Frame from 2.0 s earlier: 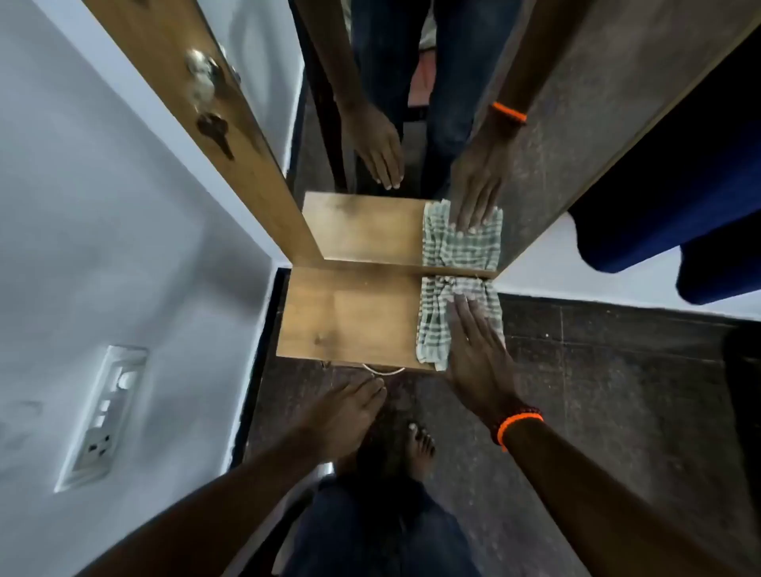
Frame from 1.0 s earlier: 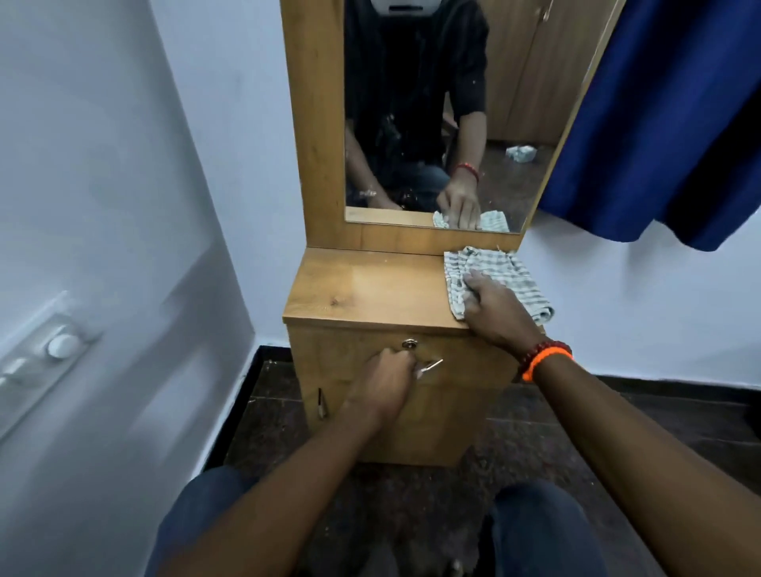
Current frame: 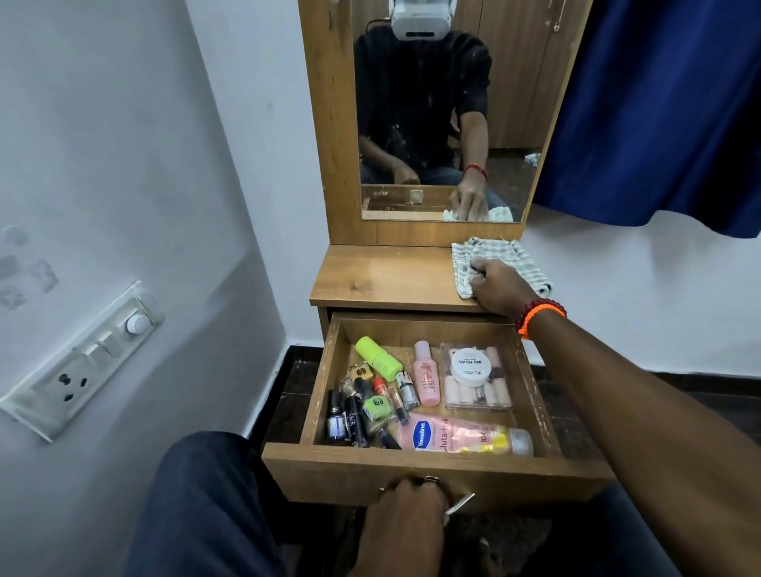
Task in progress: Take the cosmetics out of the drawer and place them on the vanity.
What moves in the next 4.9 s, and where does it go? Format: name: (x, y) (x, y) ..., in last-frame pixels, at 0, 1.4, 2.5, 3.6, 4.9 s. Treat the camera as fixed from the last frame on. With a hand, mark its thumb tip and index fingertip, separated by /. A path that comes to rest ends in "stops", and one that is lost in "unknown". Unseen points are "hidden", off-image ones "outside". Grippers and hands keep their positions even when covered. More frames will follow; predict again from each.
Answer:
black lipstick tube: (354, 419) (345, 357) (340, 228) (339, 220) (339, 220)
green nail polish with black cap: (376, 407) (382, 350) (358, 233) stops
neon green bottle: (379, 358) (379, 358) (379, 358) (394, 345) (377, 249)
mustard yellow nail polish: (360, 376) (360, 376) (360, 376) hidden (340, 248)
left hand: (440, 505)/(439, 493) (359, 374)/(342, 375) (346, 243)/(333, 236) (371, 368)/(375, 363) (339, 248)/(343, 227)
right hand: (479, 281)/(474, 274) (383, 369)/(390, 356) (358, 246)/(367, 236) (390, 351)/(406, 348) (363, 246)/(378, 232)

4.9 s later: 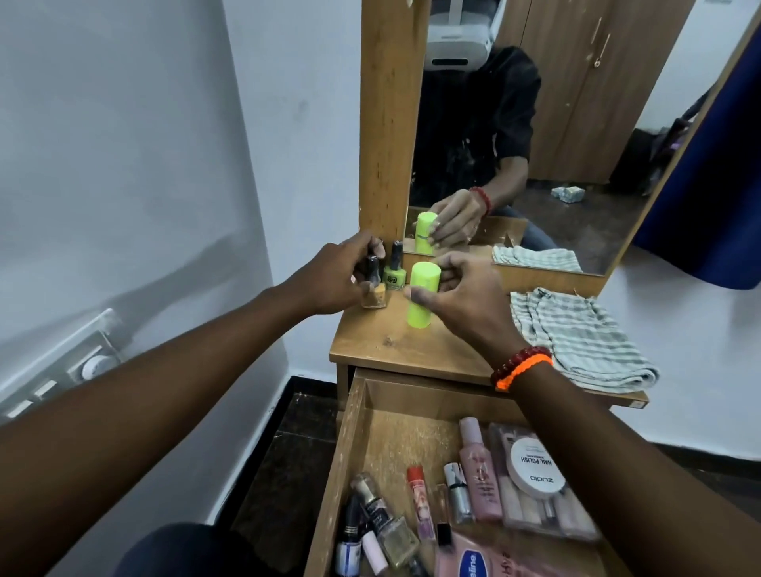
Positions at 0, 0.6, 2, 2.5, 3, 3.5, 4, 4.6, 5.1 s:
neon green bottle: (422, 295) (415, 264) (403, 267) stops
clear nail polish with patterned cap: (372, 502) (372, 502) hidden (395, 440) (368, 298) (368, 285) stops
pink lip balm with red cap: (421, 500) (421, 500) (421, 500) (438, 518) (432, 316) (397, 286) stops
dark nail polish with pale blue label: (348, 544) (348, 544) (348, 544) (348, 544) (348, 544) (348, 544) (348, 544) (348, 544) (357, 510)
left hand: (372, 287)/(381, 261) (368, 280)/(373, 247) (370, 527)/(397, 505) (403, 453)/(414, 441) (377, 295)/(371, 278) (372, 307)/(355, 270) (369, 324)/(356, 296) (362, 519)/(348, 496) (381, 505)/(372, 488)
right hand: (406, 290)/(425, 272) (394, 272)/(419, 259) (443, 521)/(422, 486) (448, 499)/(424, 489) (419, 332)/(433, 335) (384, 300)/(400, 301) (393, 317)/(415, 314) outside/(434, 547) (423, 534)/(441, 518)

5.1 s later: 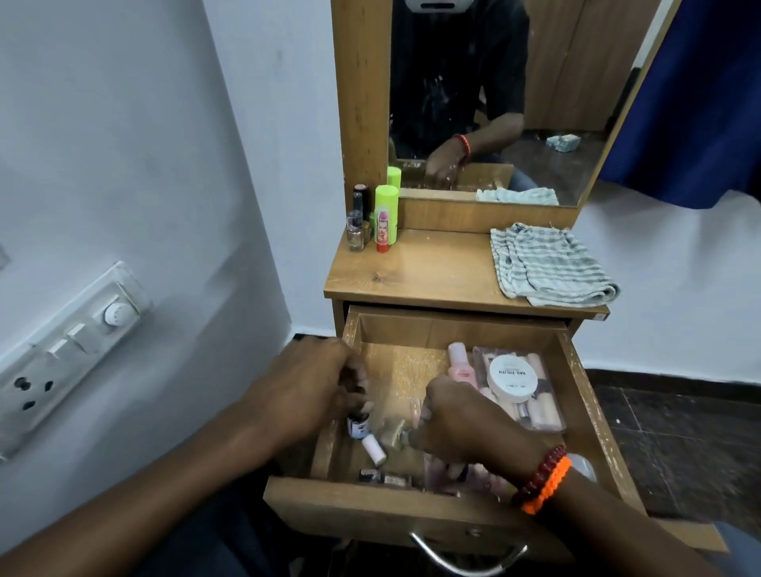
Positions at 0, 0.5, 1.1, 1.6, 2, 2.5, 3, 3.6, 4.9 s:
dark nail polish with pale blue label: (358, 421) (356, 241) (354, 245) (356, 228) stops
square beige nail polish with black cap: (396, 433) (401, 247) (380, 244) (381, 234) stops
dark nail polish with white cap: (372, 446) (372, 446) (372, 446) (377, 450) (381, 431) (345, 261) (349, 245) (352, 236) (352, 236)
slim lip gloss with black cap: (421, 425) (421, 425) (421, 425) (421, 425) (419, 428) (397, 319) (382, 253) (377, 251) (377, 247)
bronze glitter nail polish: (385, 478) (385, 478) (385, 478) (385, 478) (385, 478) (385, 478) (385, 478) (385, 478) (400, 402)
silver nail polish: (439, 394) (439, 394) (439, 394) (439, 394) (439, 394) (439, 394) (439, 394) (439, 394) (418, 332)
left hand: (374, 405)/(366, 394) (365, 225)/(352, 216) (361, 234)/(351, 222) (371, 432)/(395, 432) (388, 425)/(387, 428) (352, 268)/(349, 255) (352, 266)/(345, 242) (349, 271)/(335, 243) (392, 407)/(409, 398)
right hand: (413, 431)/(428, 417) (396, 227)/(413, 211) (373, 231)/(390, 220) (436, 413)/(420, 416) (409, 407)/(413, 412) (400, 307)/(389, 307) (375, 256)/(384, 264) (369, 268)/(391, 260) (409, 346)/(428, 347)

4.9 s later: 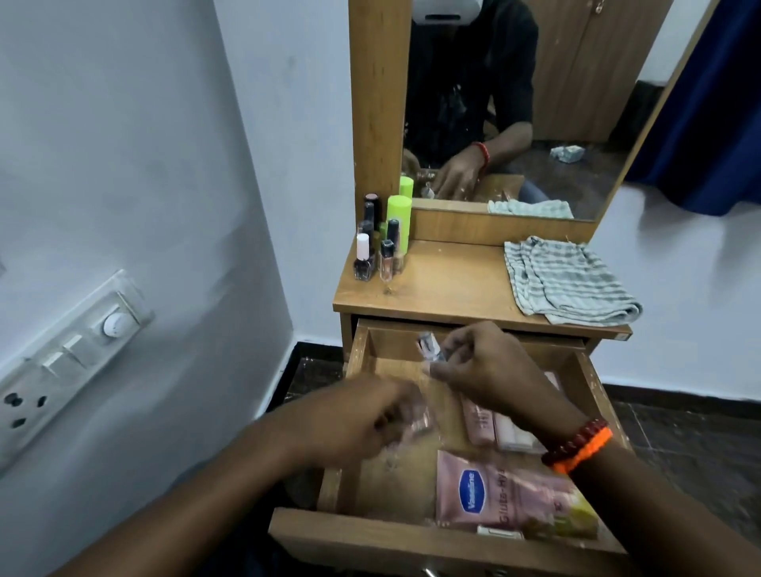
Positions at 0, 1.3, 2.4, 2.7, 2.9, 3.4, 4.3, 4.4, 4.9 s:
bronze glitter nail polish: (414, 426) (358, 270) stops
silver nail polish: (432, 350) (378, 270) stops
pink Vaseline tube: (514, 497) (514, 497) (520, 499) (515, 464) (526, 416) (453, 180) (458, 203) (449, 184) (449, 184)
small pink bottle: (479, 422) (479, 422) (479, 422) (479, 422) (479, 422) (479, 422) (479, 422) (479, 422) (484, 405)
left hand: (405, 431)/(424, 422) (363, 284)/(350, 264) (455, 483)/(442, 450) (465, 440)/(449, 431) (497, 360)/(496, 363) (470, 108)/(468, 103) (482, 136)/(489, 131) (526, 251)/(524, 250) (489, 367)/(461, 382)
right hand: (422, 364)/(442, 365) (378, 293)/(395, 290) (578, 526)/(552, 474) (551, 515)/(542, 456) (518, 480)/(528, 433) (421, 213)/(446, 207) (463, 239)/(488, 243) (493, 288)/(505, 304) (487, 412)/(491, 398)

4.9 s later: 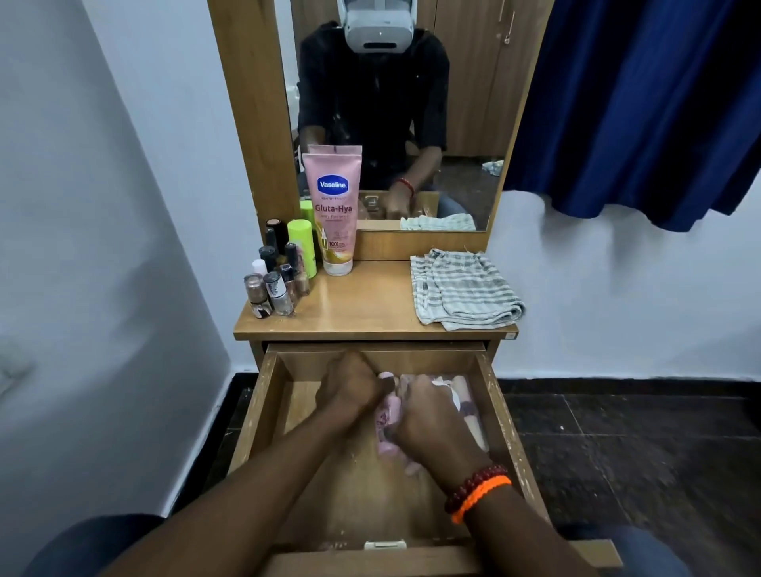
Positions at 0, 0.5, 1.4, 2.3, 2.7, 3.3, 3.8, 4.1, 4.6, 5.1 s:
small pink bottle: (389, 416) (378, 295) hidden (363, 235) stops
clear cosmetics pack with round white tub: (454, 407) (454, 407) (454, 407) (443, 418) (425, 423) (403, 425) (381, 369) (370, 300) (371, 298) (347, 297)
left hand: (398, 377)/(375, 395) (389, 267)/(378, 252) (383, 210)/(377, 203) (421, 377)/(402, 391) (407, 406)/(393, 412) (376, 415)/(358, 402) (350, 365)/(338, 368) (338, 284)/(326, 270) (337, 284)/(337, 279) (409, 284)/(426, 281)
right hand: (397, 422)/(399, 408) (372, 320)/(390, 324) (364, 250)/(374, 239) (446, 332)/(459, 357) (446, 397)/(447, 406) (417, 396)/(438, 394) (396, 341)/(424, 356) (378, 272)/(402, 276) (376, 273)/(400, 265) (483, 260)/(499, 257)

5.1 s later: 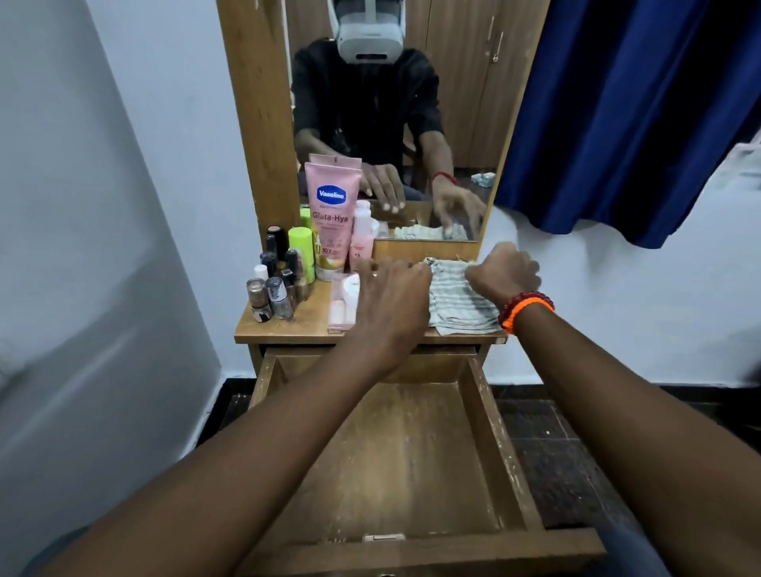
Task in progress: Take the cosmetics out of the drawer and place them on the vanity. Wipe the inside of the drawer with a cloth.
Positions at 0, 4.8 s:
green checked cloth: (461, 297) (508, 403)
left hand: (405, 291)/(421, 288) (248, 462)/(268, 456)
right hand: (474, 269)/(489, 266) (466, 385)/(470, 392)

